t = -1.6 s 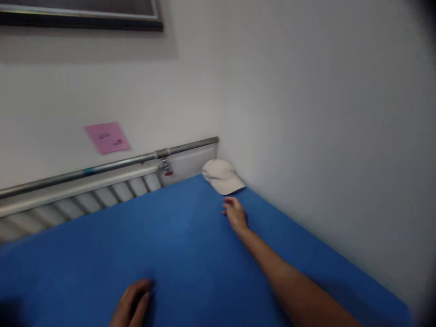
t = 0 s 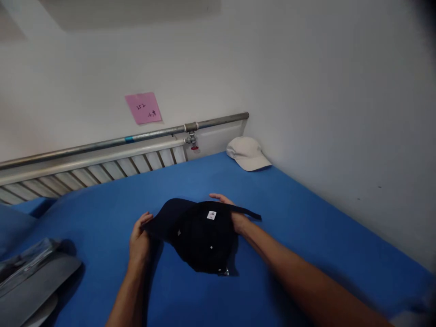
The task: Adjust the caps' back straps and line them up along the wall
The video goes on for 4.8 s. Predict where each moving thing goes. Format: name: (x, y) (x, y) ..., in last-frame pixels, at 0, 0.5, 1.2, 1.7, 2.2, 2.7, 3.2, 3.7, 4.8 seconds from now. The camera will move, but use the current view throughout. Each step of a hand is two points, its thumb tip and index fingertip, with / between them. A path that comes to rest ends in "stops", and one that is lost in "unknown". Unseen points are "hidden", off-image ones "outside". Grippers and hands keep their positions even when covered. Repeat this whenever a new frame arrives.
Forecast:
navy baseball cap: (201, 233) (196, 230) (192, 214) (188, 217) stops
left hand: (152, 222)/(152, 218) (186, 254)/(195, 246) (180, 243)/(189, 231) (176, 236)/(179, 232) (181, 239)/(186, 236) (181, 238)/(181, 234) (184, 240)/(185, 239) (188, 240)/(188, 240) (191, 238)/(190, 243)
right hand: (214, 205)/(210, 195) (213, 213)/(211, 207) (216, 227)/(208, 226) (206, 218)/(200, 223) (198, 226)/(201, 234) (197, 231)/(198, 236) (197, 238)/(196, 244) (196, 243)/(195, 247) (199, 240)/(196, 239)

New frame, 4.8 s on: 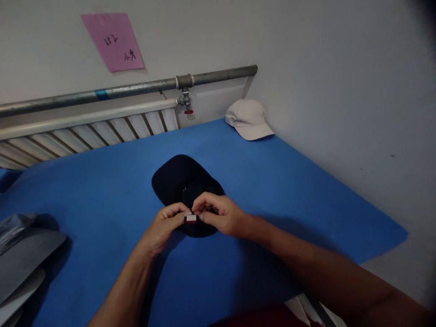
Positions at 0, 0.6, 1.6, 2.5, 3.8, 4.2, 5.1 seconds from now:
navy baseball cap: (186, 193) (186, 193) (186, 194) (183, 197) (186, 198) (183, 205) (178, 206)
left hand: (191, 211)/(189, 217) (191, 212)/(190, 217) (195, 216)/(189, 221) (186, 225)/(183, 218) (176, 225)/(179, 217) (186, 238)/(186, 240) (179, 221)/(184, 211)
right hand: (200, 214)/(196, 213) (200, 221)/(194, 209) (208, 218)/(197, 212) (198, 226)/(194, 218) (193, 228)/(183, 220) (196, 227)/(192, 226) (195, 232)/(197, 233)

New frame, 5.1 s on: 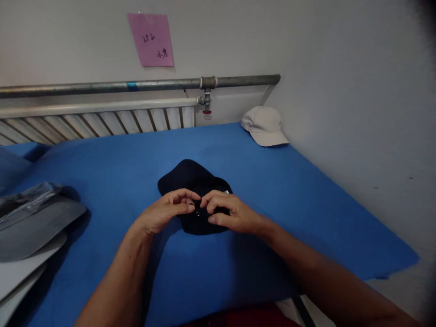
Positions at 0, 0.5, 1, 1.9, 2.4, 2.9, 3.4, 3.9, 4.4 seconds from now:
left hand: (195, 206)/(200, 199) (199, 205)/(198, 193) (201, 206)/(198, 193) (200, 202)/(197, 192) (200, 202)/(197, 192) (197, 204)/(197, 195) (200, 205)/(200, 203) (211, 219)/(207, 215) (209, 217)/(209, 222)
right hand: (209, 218)/(212, 219) (208, 209)/(212, 213) (207, 209)/(212, 214) (210, 208)/(211, 208) (209, 209)/(208, 207) (222, 205)/(214, 198) (223, 203)/(217, 204) (226, 203)/(219, 207) (225, 203)/(220, 209)

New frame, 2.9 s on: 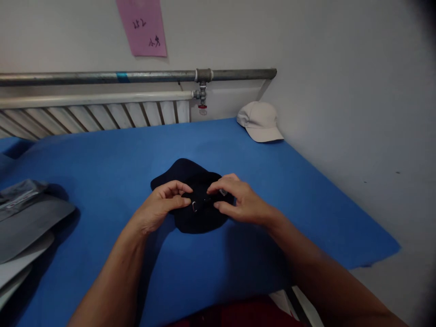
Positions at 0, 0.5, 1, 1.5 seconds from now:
left hand: (191, 200)/(191, 192) (193, 201)/(194, 200) (205, 216)/(202, 212) (203, 213)/(203, 219)
right hand: (217, 201)/(208, 195) (218, 199)/(212, 200) (220, 199)/(214, 204) (220, 200)/(214, 206)

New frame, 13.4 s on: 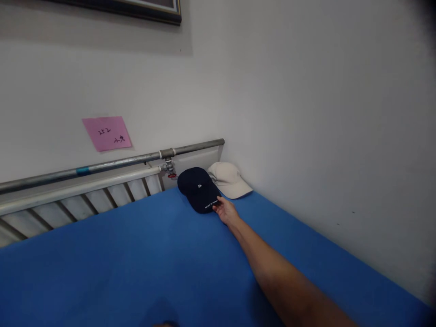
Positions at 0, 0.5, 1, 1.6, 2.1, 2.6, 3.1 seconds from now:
gray baseball cap: hidden hidden outside outside outside (181, 260) (164, 271)
right hand: (218, 193)/(215, 193) (219, 198)/(219, 199) (200, 242)/(197, 242) (175, 297)/(171, 304) (183, 296)/(180, 305) (205, 246)/(202, 248) (201, 288)/(195, 285)

